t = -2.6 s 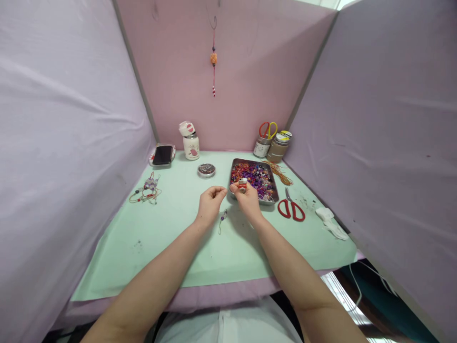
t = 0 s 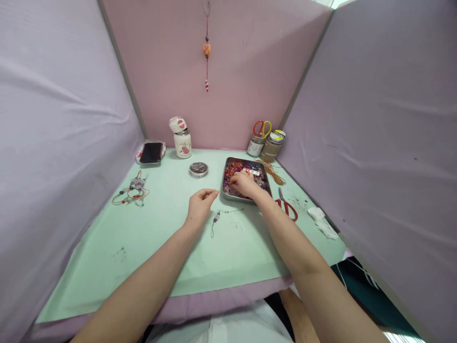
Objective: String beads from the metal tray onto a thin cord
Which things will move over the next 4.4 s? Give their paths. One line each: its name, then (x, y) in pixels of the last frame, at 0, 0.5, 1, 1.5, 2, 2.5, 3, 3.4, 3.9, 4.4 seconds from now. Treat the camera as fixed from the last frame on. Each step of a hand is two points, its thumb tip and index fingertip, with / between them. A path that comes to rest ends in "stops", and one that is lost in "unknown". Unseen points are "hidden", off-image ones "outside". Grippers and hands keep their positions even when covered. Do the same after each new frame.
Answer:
small bead: hidden hidden (229, 182) (221, 188) stops
right hand: (233, 184)/(230, 187) (234, 184)/(232, 188) (231, 185)/(229, 184) (226, 187)/(225, 185) (224, 188)/(223, 187) (223, 189)/(222, 188) stops

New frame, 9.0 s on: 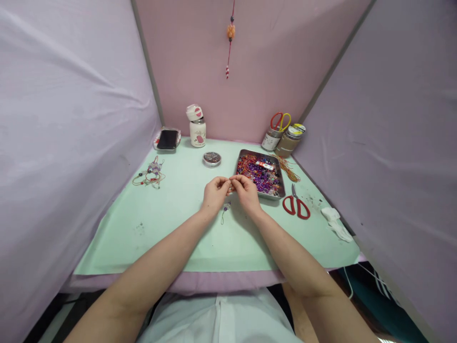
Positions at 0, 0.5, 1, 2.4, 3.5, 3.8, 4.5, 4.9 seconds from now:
right hand: (233, 180)/(230, 180) (235, 180)/(230, 179) (234, 181)/(232, 182) (235, 181)/(233, 182) (258, 196)/(255, 196) (249, 200)/(245, 198) (247, 199)/(242, 196) (240, 198)/(239, 197)

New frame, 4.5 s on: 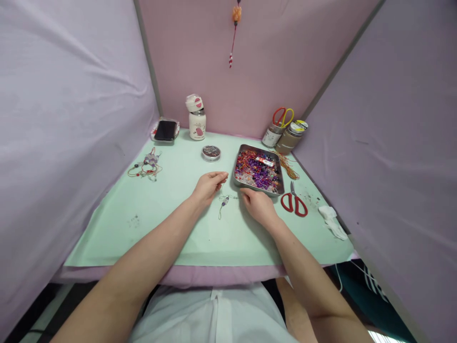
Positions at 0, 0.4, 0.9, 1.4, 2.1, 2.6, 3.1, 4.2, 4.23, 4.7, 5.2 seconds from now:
right hand: (245, 195)/(240, 192) (238, 194)/(238, 193) (240, 193)/(238, 194) (234, 176)/(232, 177) (233, 178)/(233, 172) (233, 178)/(232, 172) (234, 178)/(231, 174) (241, 182)/(236, 180) (242, 182)/(236, 181) (240, 184)/(233, 180) (232, 186)/(229, 188)

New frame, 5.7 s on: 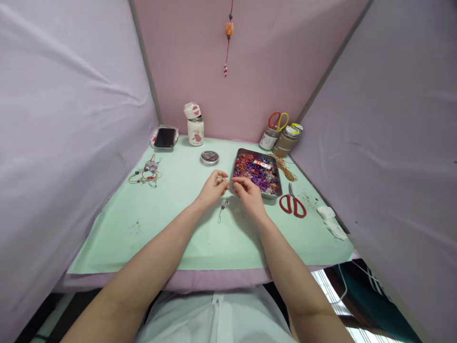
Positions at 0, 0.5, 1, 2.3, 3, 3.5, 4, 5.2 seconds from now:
small bead: hidden hidden hidden hidden hidden hidden (235, 173) (229, 181)
left hand: (230, 181)/(227, 177) (233, 184)/(232, 186) (238, 186)/(234, 191) (224, 186)/(227, 187) (224, 185)/(226, 185) (223, 183)/(225, 185) (223, 182)/(224, 184) (227, 182)/(227, 182)
right hand: (236, 184)/(232, 182) (237, 182)/(236, 185) (237, 187)/(235, 190) (241, 172)/(232, 170) (240, 173)/(239, 177) (239, 176)/(237, 178) (238, 173)/(236, 173) (231, 183)/(232, 181)

